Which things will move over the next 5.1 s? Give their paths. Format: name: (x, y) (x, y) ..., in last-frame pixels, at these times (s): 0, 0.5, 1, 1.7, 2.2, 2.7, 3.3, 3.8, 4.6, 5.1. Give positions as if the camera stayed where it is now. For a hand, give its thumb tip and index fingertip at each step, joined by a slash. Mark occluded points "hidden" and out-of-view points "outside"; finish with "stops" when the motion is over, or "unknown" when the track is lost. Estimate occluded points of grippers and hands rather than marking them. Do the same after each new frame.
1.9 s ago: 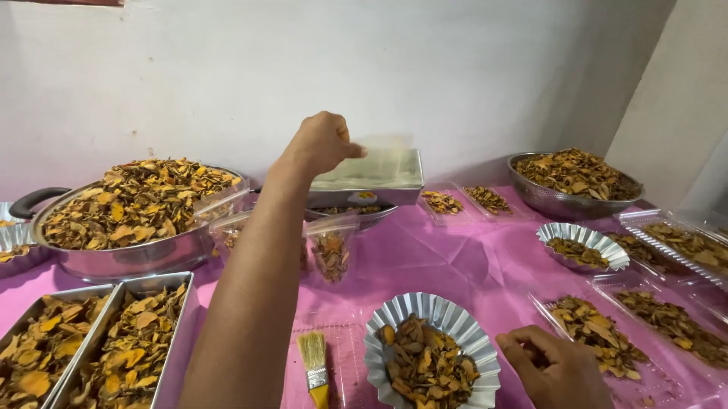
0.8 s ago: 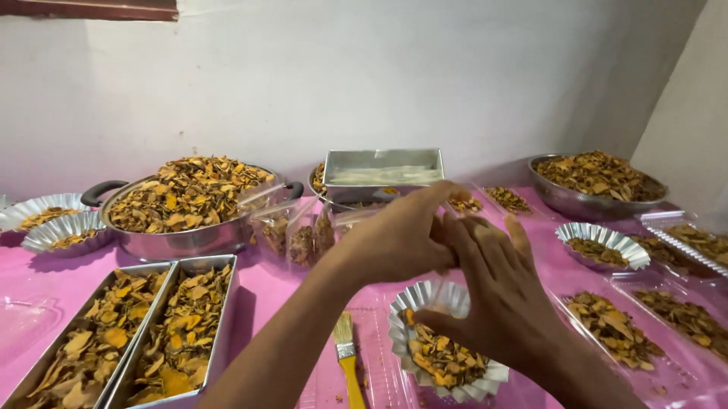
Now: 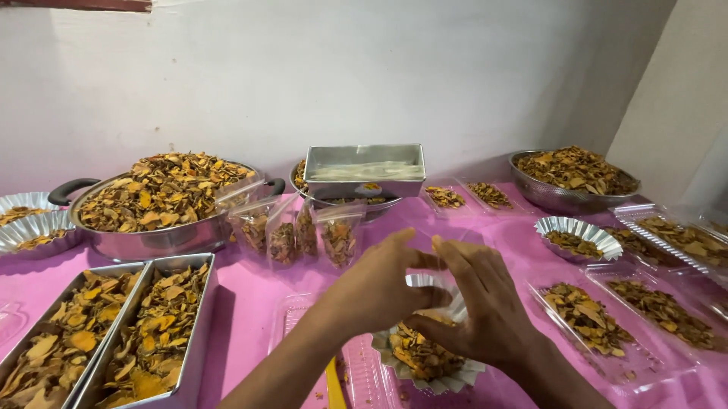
small clear zip bag: (438, 261) (428, 241) (437, 248) (445, 276) (487, 295) (488, 309) (450, 305) (448, 303) (462, 289) (470, 291)
portion of dried turmeric slices: (425, 348) (425, 348) (425, 348) (425, 348) (449, 347) (433, 342) (424, 329) (424, 329) (424, 337) (446, 344)
left hand: (450, 300)/(441, 264) (410, 269)/(411, 242) (416, 272)/(410, 238) (427, 269)/(431, 274) (425, 355)/(447, 332) (397, 320)/(424, 327) (429, 301)/(428, 291) (430, 283)/(435, 295) (411, 279)/(417, 279) (413, 349)/(428, 344)
right hand: (407, 320)/(438, 248) (472, 245)/(478, 250) (491, 245)/(499, 256) (423, 312)/(442, 243) (473, 325)/(465, 258) (473, 350)/(459, 278) (441, 336)/(438, 265) (428, 333)/(431, 263) (449, 316)/(457, 254) (452, 317)/(457, 258)

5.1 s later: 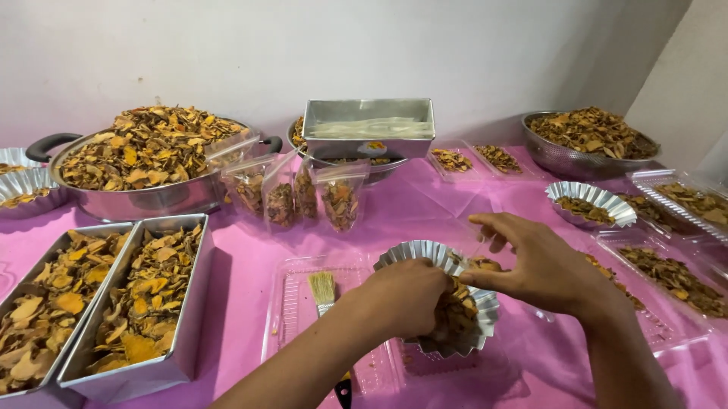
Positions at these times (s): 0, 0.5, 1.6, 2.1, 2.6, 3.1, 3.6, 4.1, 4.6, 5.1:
small clear zip bag: (480, 257) (481, 261) (456, 267) (454, 263) (453, 262) (453, 250) (452, 260) (478, 229) stops
portion of dried turmeric slices: (453, 310) (438, 290) (440, 269) (441, 266) (442, 263) (449, 255) (451, 267) (478, 236) stops
left hand: (418, 314)/(433, 309) (414, 271)/(426, 278) (424, 251)/(433, 257) (431, 245)/(430, 250) (410, 249)/(430, 254) (431, 217)/(430, 217) (426, 240)/(423, 232) (423, 295)/(436, 292) (451, 329)/(448, 299) (434, 314)/(439, 320)
right hand: (460, 283)/(467, 222) (459, 297)/(466, 223) (436, 300)/(443, 226) (434, 292)/(444, 222) (437, 290)/(443, 219) (435, 282)/(445, 212) (433, 303)/(436, 226) (449, 249)/(484, 192) (441, 250)/(474, 214) (450, 247)/(484, 205)

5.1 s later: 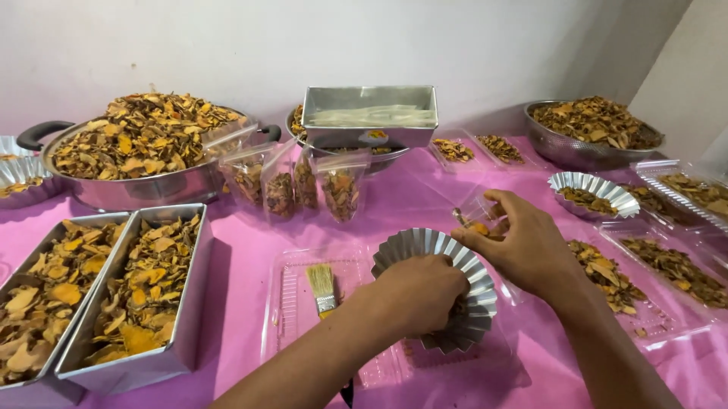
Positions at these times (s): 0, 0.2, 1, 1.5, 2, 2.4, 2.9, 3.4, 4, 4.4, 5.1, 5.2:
small clear zip bag: (480, 220) (484, 223) (462, 261) (462, 254) (463, 248) (465, 238) (496, 221) (480, 230) (480, 251) (477, 254) (467, 242) (461, 244)
portion of dried turmeric slices: (483, 228) (488, 231) (456, 261) (459, 254) (463, 250) (465, 241) (498, 224) (485, 244) (481, 256) (477, 261) (467, 244) (464, 247)
left hand: (434, 303)/(439, 309) (432, 300)/(447, 303) (419, 264)/(421, 250) (440, 235)/(427, 240) (440, 244)/(441, 239) (423, 223)/(428, 232) (402, 285)/(427, 275) (442, 291)/(447, 284) (431, 317)/(443, 318) (441, 306)/(448, 313) (422, 230)/(430, 234) (429, 236)/(437, 241)
right hand: (451, 236)/(486, 193) (460, 246)/(484, 196) (444, 300)/(433, 223) (441, 290)/(437, 219) (439, 283)/(440, 219) (444, 269)/(450, 199) (478, 216)/(493, 179) (460, 225)/(471, 207) (456, 220)/(459, 237) (455, 222)/(478, 246) (447, 273)/(451, 199) (440, 279)/(440, 207)

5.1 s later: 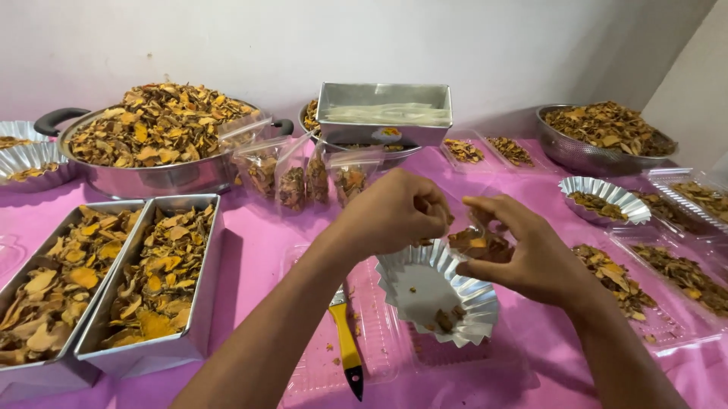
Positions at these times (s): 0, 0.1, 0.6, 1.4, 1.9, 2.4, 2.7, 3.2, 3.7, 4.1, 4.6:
small clear zip bag: (480, 242) (475, 244) (475, 243) (620, 187) (559, 192) (542, 229) (531, 218) (512, 228) (512, 223) (507, 226) (506, 225)
portion of dried turmeric slices: (480, 244) (477, 247) (477, 246) (619, 192) (559, 196) (543, 215) (536, 223) (518, 232) (516, 228) (511, 232) (508, 228)
left hand: (437, 228)/(445, 232) (444, 235)/(452, 240) (460, 228)/(458, 217) (537, 302)/(556, 283) (544, 160)/(550, 174) (611, 203)/(593, 219) (499, 209)/(494, 216) (446, 311)/(454, 306) (455, 311)/(451, 313) (488, 197)/(495, 194) (444, 318)/(451, 311)
right hand: (459, 273)/(465, 199) (452, 278)/(455, 206) (451, 269)/(453, 208) (609, 174)/(637, 137) (522, 200)/(568, 150) (508, 199)/(510, 208) (500, 209)/(527, 177) (482, 224)/(499, 193) (484, 224)/(498, 188) (469, 242)/(492, 188) (472, 239)/(494, 190)

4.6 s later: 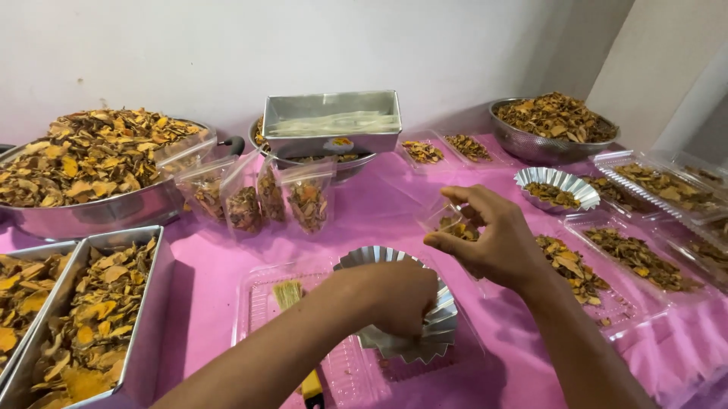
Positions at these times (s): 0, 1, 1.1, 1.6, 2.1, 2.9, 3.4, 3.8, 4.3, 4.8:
small clear zip bag: (457, 227) (462, 221) (461, 222) (456, 239) (342, 204) (398, 289) (396, 307) (434, 280) (234, 98) (162, 194)
portion of dried turmeric slices: (460, 229) (464, 225) (463, 227) (459, 242) (342, 214) (398, 296) (396, 310) (435, 286) (234, 112) (163, 202)
left hand: (408, 327)/(414, 318) (410, 280)/(397, 283) (400, 228)/(385, 242) (468, 219)/(424, 254) (336, 186)/(310, 207) (376, 240)/(366, 256) (387, 253)/(373, 268) (416, 219)/(360, 243) (184, 78)/(193, 100) (103, 175)/(140, 186)
right hand: (426, 244)/(443, 193) (431, 240)/(450, 193) (431, 240)/(449, 191) (408, 254)/(434, 189) (556, 169)/(529, 152) (415, 243)/(407, 238) (411, 255)/(408, 256) (477, 215)/(458, 202) (491, 160)/(481, 143) (483, 190)/(475, 182)

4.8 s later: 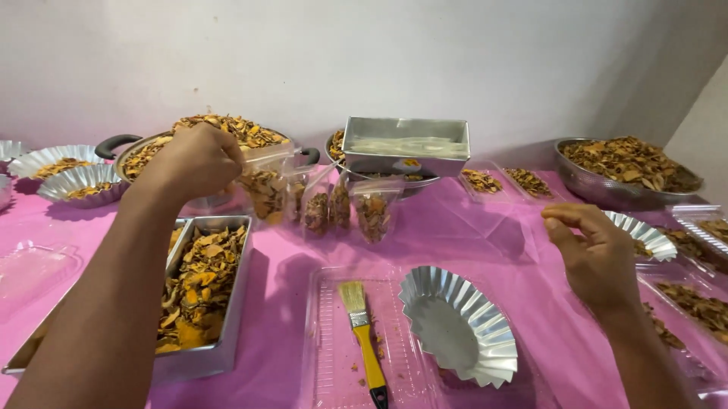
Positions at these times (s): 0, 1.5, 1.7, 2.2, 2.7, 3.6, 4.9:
small clear zip bag: (265, 189) (240, 199) stops
fluted metal tart tin: (457, 326) (462, 286) (446, 235) (413, 232) (502, 232) (482, 243) (482, 243)
yellow-handled paintbrush: (363, 336) (338, 291) (377, 284) (399, 309) (352, 271) (358, 315) (378, 289)
portion of dried turmeric slices: (265, 195) (241, 201) stops
clear clamshell tray of turmeric slices: (671, 318) (671, 318) (671, 318) (671, 318) (671, 318) (671, 318) (663, 344)
left hand: (220, 167)/(243, 180) (330, 321)/(358, 293) (389, 303)/(396, 292) (398, 326)/(395, 330) (364, 303)/(365, 282) (393, 333)/(380, 299) (392, 334)/(391, 333)
right hand: (551, 223)/(543, 214) (503, 244)/(494, 245) (505, 225)/(499, 224) (484, 226)/(472, 220) (552, 238)/(549, 226) (501, 333)/(537, 367) outside/(688, 388)

